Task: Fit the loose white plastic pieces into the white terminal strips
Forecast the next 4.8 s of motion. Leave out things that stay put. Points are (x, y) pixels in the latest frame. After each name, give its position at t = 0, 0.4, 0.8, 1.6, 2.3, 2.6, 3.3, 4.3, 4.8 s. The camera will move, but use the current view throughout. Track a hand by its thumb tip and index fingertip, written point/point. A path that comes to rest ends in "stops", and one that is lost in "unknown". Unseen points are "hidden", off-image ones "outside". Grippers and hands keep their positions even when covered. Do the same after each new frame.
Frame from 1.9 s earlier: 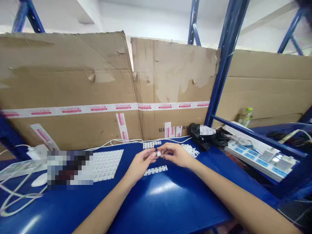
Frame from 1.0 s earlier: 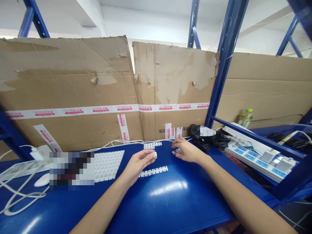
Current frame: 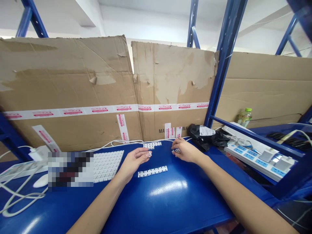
row of white terminal blocks: (153, 172) (153, 172) (153, 172) (154, 172) (130, 193) (95, 200) (77, 191) stops
white terminal block: (150, 153) (158, 161) (169, 167) (168, 169) (149, 188) hidden hidden hidden hidden
left hand: (152, 153)/(150, 150) (159, 159)/(156, 153) (149, 165)/(147, 163) (139, 178)/(140, 175) (109, 216)/(113, 196) (78, 219)/(81, 201) (66, 202)/(67, 191) (69, 203)/(73, 196) (68, 204)/(75, 195)
right hand: (173, 152)/(171, 151) (159, 164)/(156, 161) (170, 172)/(168, 168) (174, 165)/(164, 164) (158, 193)/(143, 193) (128, 202)/(114, 205) (106, 198)/(99, 195) (104, 201)/(98, 192) (107, 199)/(100, 187)

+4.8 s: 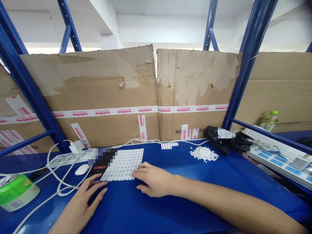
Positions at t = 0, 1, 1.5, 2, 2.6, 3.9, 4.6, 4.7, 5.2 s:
row of white terminal blocks: (117, 179) (138, 175) stops
white terminal block: hidden hidden hidden hidden (175, 143) (171, 154) (170, 154) (171, 154) (165, 157)
left hand: (104, 190)/(108, 184) (110, 192)/(112, 185) (127, 187)/(129, 181) (130, 187)/(133, 181) (143, 177)/(145, 173) (171, 154)/(168, 150) (171, 153)/(168, 151) (171, 153)/(169, 151) (166, 155)/(164, 154)
right hand: (137, 189)/(130, 178) (178, 145)/(171, 142) (177, 153)/(172, 149) (178, 153)/(172, 148) (181, 151)/(173, 143) (172, 157)/(169, 153) (172, 156)/(169, 154) (173, 157)/(170, 154) (184, 146)/(181, 145)

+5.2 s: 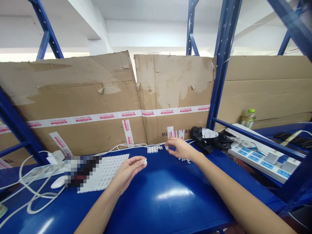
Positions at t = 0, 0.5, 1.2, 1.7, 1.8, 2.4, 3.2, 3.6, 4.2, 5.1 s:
white terminal block: (145, 162) (134, 171) (119, 185) hidden hidden hidden hidden hidden hidden hidden
left hand: (146, 161)/(146, 159) (129, 194)/(134, 192) (116, 192)/(120, 184) (116, 189)/(120, 180) (120, 186)/(123, 176) (152, 154)/(154, 146) (160, 158)/(158, 149) (157, 161)/(154, 153) (151, 157)/(152, 150) (154, 159)/(155, 150)
right hand: (168, 149)/(165, 149) (175, 153)/(173, 154) (173, 154)/(171, 155) (173, 154)/(172, 155) (174, 153)/(172, 154) (165, 147)/(157, 146) (161, 149)/(152, 147) (158, 153)/(149, 149) (159, 151)/(150, 149) (168, 155)/(157, 152)

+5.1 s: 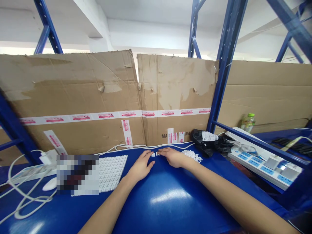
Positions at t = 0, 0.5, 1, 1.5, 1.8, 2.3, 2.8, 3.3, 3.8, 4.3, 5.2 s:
bunch of white terminal blocks: (154, 155) (153, 159) (155, 181) stops
white terminal block: hidden hidden hidden (176, 177) (164, 164) (162, 167) (161, 166) (161, 168) (161, 165) (162, 165) (155, 167)
left hand: (153, 161)/(154, 152) (154, 162)/(158, 153) (157, 193)/(159, 169) (158, 156)/(159, 152) (161, 163)/(160, 156) (162, 168)/(160, 160) (161, 166)/(159, 157) (163, 169)/(160, 159) (163, 165)/(160, 158) (163, 165)/(160, 160) (158, 167)/(159, 166)
right hand: (168, 158)/(156, 154) (165, 163)/(152, 157) (177, 192)/(156, 177) (178, 184)/(170, 176) (164, 168)/(162, 165) (162, 171)/(160, 167) (164, 168)/(162, 167) (165, 172)/(163, 171) (167, 168)/(164, 167) (167, 169)/(164, 167) (185, 150)/(181, 152)

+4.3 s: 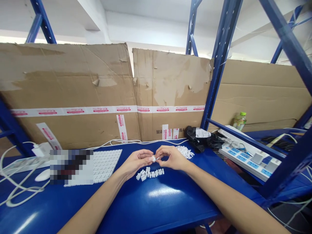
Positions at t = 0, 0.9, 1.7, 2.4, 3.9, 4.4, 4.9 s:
white terminal block: (154, 159) (147, 161) hidden hidden (149, 160) stops
white terminal block: hidden (162, 172) (158, 159) (153, 158) (142, 152) (143, 158) (145, 159)
left hand: (154, 159)/(152, 154) (150, 161)/(151, 160) (158, 159)/(158, 156) (154, 158)/(153, 156) (144, 151)/(144, 150) (143, 158)/(146, 157) (149, 162)/(150, 157)
right hand: (158, 163)/(156, 161) (178, 146)/(174, 147) (158, 163)/(157, 159) (169, 147)/(169, 146) (169, 147)/(167, 145) (168, 151)/(168, 150) (166, 154)/(165, 152)

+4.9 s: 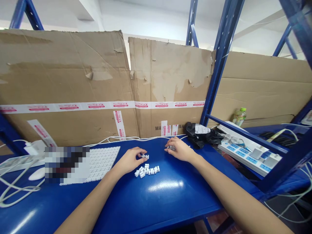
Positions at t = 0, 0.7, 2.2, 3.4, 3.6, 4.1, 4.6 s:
white terminal block: (158, 169) (157, 168) (153, 153) (147, 152) (140, 152) (140, 157) (144, 156)
left hand: (148, 158)/(149, 154) (150, 158)/(153, 158) (153, 153)/(152, 149) (149, 151)/(148, 149) (143, 152)/(142, 151) (142, 156)/(143, 155) (147, 158)/(147, 153)
right hand: (166, 150)/(164, 149) (157, 174)/(153, 168) (161, 154)/(159, 152) (164, 149)/(162, 147) (172, 144)/(170, 142) (163, 154)/(158, 153) (158, 158)/(150, 156)

